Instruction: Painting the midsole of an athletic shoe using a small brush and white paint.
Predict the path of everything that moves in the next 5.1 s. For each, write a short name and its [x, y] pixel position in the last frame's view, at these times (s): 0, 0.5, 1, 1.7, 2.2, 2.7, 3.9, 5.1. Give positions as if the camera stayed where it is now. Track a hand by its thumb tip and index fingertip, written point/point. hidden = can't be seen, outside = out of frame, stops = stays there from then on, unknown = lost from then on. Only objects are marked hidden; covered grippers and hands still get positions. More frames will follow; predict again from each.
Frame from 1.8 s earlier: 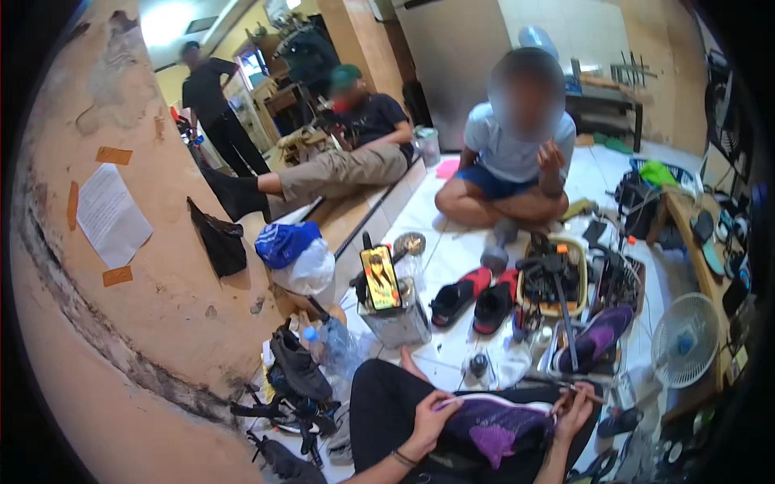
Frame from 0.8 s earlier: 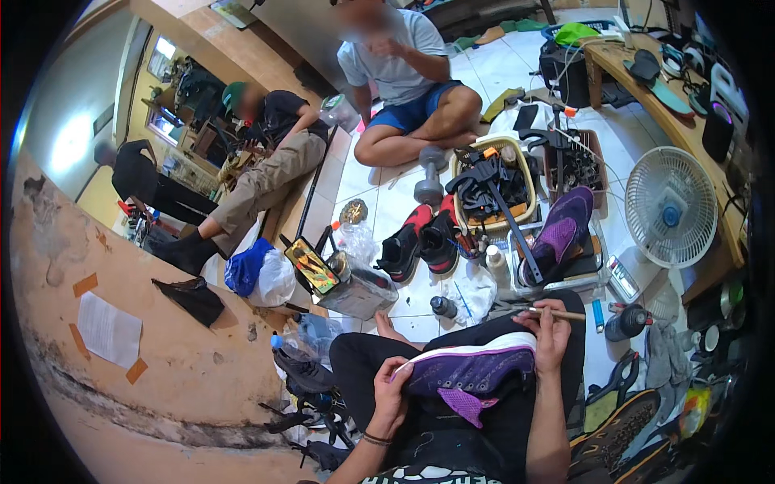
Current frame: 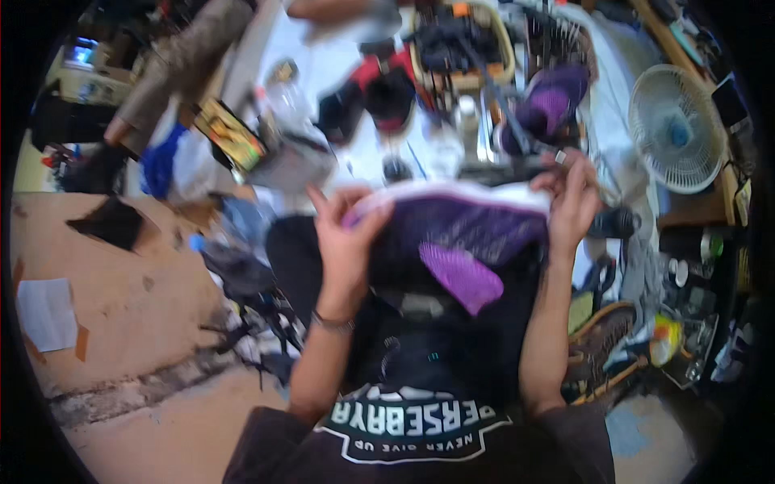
purple athletic shoe with white midsole: [451, 227] [462, 225] [469, 232] [462, 236] [465, 240] [468, 242] [470, 247] [487, 254]
palette knife with wooden handle: [569, 167] [590, 182] [597, 184] [518, 233] [522, 231] [538, 227] [534, 240] [549, 228]
left hand: [385, 209]/[372, 197] [416, 200]/[401, 181] [427, 213]/[416, 194] [438, 228]/[425, 201] [443, 235]/[428, 205] [444, 237]/[430, 209] [447, 246]/[434, 215] [471, 244]/[460, 210]
right hand: [580, 163]/[565, 152] [598, 181]/[593, 166] [590, 179]/[596, 167] [503, 225]/[512, 214] [497, 224]/[506, 213] [512, 217]/[524, 211] [510, 233]/[521, 225] [526, 223]/[533, 214]

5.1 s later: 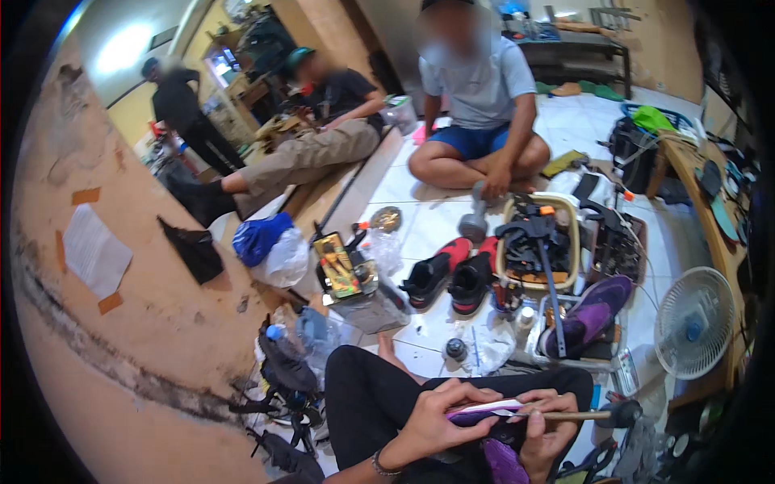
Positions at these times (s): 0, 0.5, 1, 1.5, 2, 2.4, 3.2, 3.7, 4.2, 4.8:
palette knife with wooden handle: [551, 415] [558, 414] [556, 409] [562, 416] [558, 419] [563, 405] [562, 414] [558, 415] [556, 414] [563, 423]
left hand: [490, 417]/[490, 392] [494, 419]/[495, 398] [492, 419]/[492, 397] [495, 423]/[494, 402] [487, 427]/[485, 407] [489, 409]/[493, 382] [489, 418]/[493, 393] [487, 420]/[491, 398] [485, 421]/[488, 398] [490, 431]/[494, 407]
right hand: [534, 410]/[543, 403] [548, 409]/[554, 406] [551, 403]/[556, 401] [549, 408]/[556, 406] [542, 414]/[551, 409] [554, 402]/[561, 392] [546, 410]/[553, 404] [542, 413]/[548, 406] [539, 414]/[544, 407] [548, 420]/[556, 414]

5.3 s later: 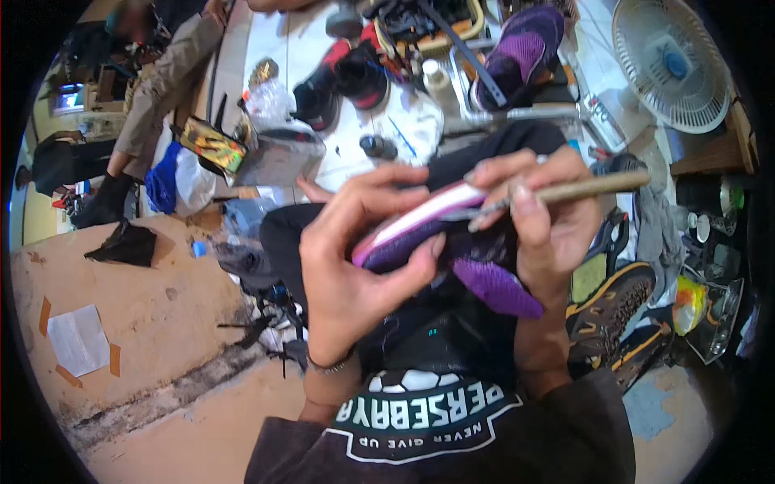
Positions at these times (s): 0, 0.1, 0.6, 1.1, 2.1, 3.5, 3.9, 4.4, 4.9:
purple athletic shoe with white midsole: [458, 235] [455, 235] [463, 244] [451, 251] [436, 232] [444, 214] [428, 214] [324, 261] [326, 279]
palette knife with wooden handle: [542, 196] [536, 202] [538, 203] [522, 216] [512, 160] [491, 171] [502, 190] [366, 224] [363, 241]
left hand: [430, 241]/[417, 199] [431, 243]/[414, 201] [440, 239]/[419, 194] [432, 244]/[418, 205] [402, 211]/[389, 212] [307, 195]/[341, 211] outside [223, 334]/[236, 295] [307, 255]/[279, 245]
right hand: [514, 188]/[522, 179] [502, 196]/[510, 187] [497, 203]/[502, 186] [485, 215]/[489, 203] [475, 160]/[477, 155] [441, 204]/[449, 164] [449, 195]/[452, 170] [318, 255]/[333, 223] [337, 257]/[335, 234]

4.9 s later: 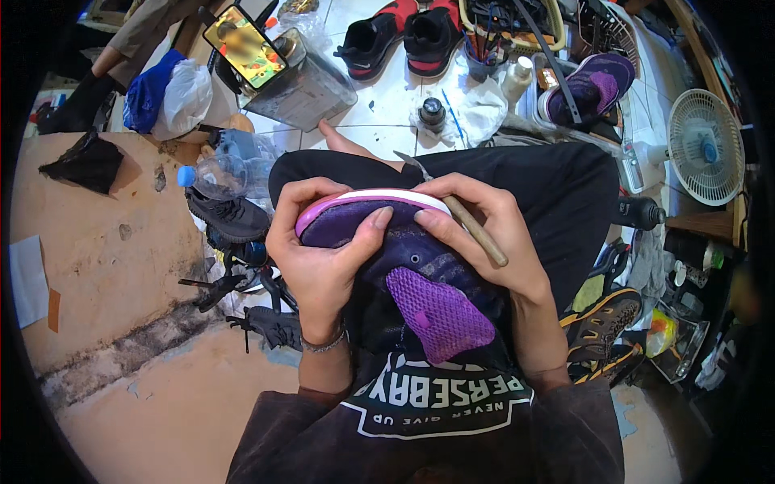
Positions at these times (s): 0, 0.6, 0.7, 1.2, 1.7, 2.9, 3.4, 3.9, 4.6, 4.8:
purple athletic shoe with white midsole: [400, 248] [400, 236] [402, 234] [412, 238] [423, 239] [425, 238] [424, 239] [426, 243] [411, 238] [409, 238]
palette knife with wooden handle: [458, 211] [451, 205] [450, 202] [436, 203] [522, 192] [502, 197] [512, 198] [532, 198] [454, 222] [452, 221]
left hand: [383, 211]/[340, 189] [386, 201]/[348, 181] [386, 200]/[353, 180] [392, 212]/[379, 201] [393, 212]/[378, 202] [394, 215]/[375, 205] stops
right hand: [419, 222]/[415, 194] [412, 212]/[423, 185] [412, 209]/[424, 184] [412, 215]/[420, 195] [506, 193]/[508, 187] [488, 203]/[495, 199] [494, 205]/[502, 206] [518, 190]/[513, 191] [429, 223]/[435, 216] [428, 220]/[434, 214]

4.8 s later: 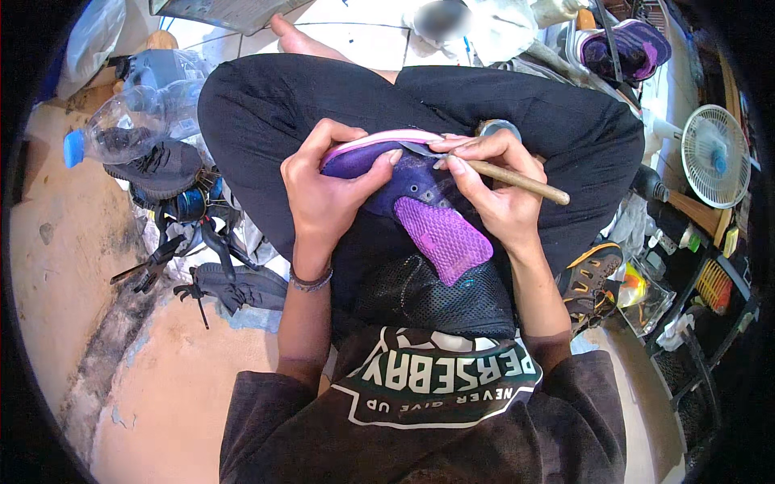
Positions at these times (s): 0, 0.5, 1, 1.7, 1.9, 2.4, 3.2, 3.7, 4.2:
purple athletic shoe with white midsole: [415, 184] [415, 187] [412, 183] [413, 183] [416, 185] [415, 184] [409, 187] [403, 177] [442, 176]
palette knife with wooden handle: [482, 168] [495, 172] [485, 162] [483, 161] [492, 166] [490, 164] [477, 170] [534, 214] [504, 252]
left hand: [391, 152]/[360, 140] [393, 156]/[363, 142] [388, 155]/[360, 140] [390, 158]/[362, 141] [392, 159]/[364, 141] [391, 158]/[364, 140] [389, 164]/[362, 143] [358, 150]/[353, 134] [436, 197]/[415, 185]
right hand: [447, 163]/[455, 155] [463, 161]/[470, 162] [448, 155]/[456, 150] [446, 155]/[452, 152] [456, 157]/[464, 158] [453, 153]/[462, 155] [442, 160]/[446, 158] [510, 215]/[521, 201] [469, 252]/[483, 242]

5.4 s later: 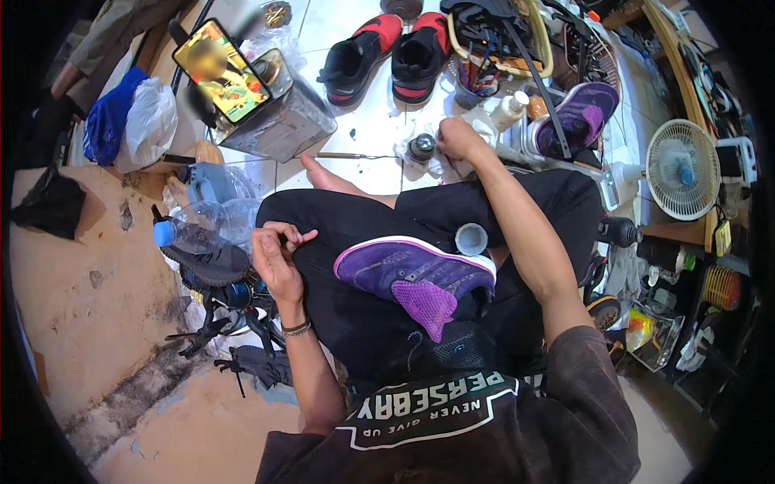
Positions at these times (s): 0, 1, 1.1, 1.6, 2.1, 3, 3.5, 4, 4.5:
small blue paintbrush: [448, 157] [565, 202] [552, 206] [528, 199] [503, 213] [529, 190] [503, 191] [524, 205] [495, 233]
left hand: [264, 234]/[286, 245] [420, 270]/[435, 233] [450, 273]/[450, 245] [438, 242]/[446, 229] [408, 241]/[405, 230] [271, 231]/[293, 250] [275, 250]/[293, 255] [251, 230]/[269, 231] [254, 234]/[271, 235]
right hand: [435, 141]/[441, 134] [611, 171]/[605, 144] [598, 186]/[597, 160] [514, 213]/[501, 208] [480, 236]/[470, 227] [524, 188]/[515, 189] [512, 188]/[507, 192] [509, 207]/[507, 207] [478, 239]/[486, 233]

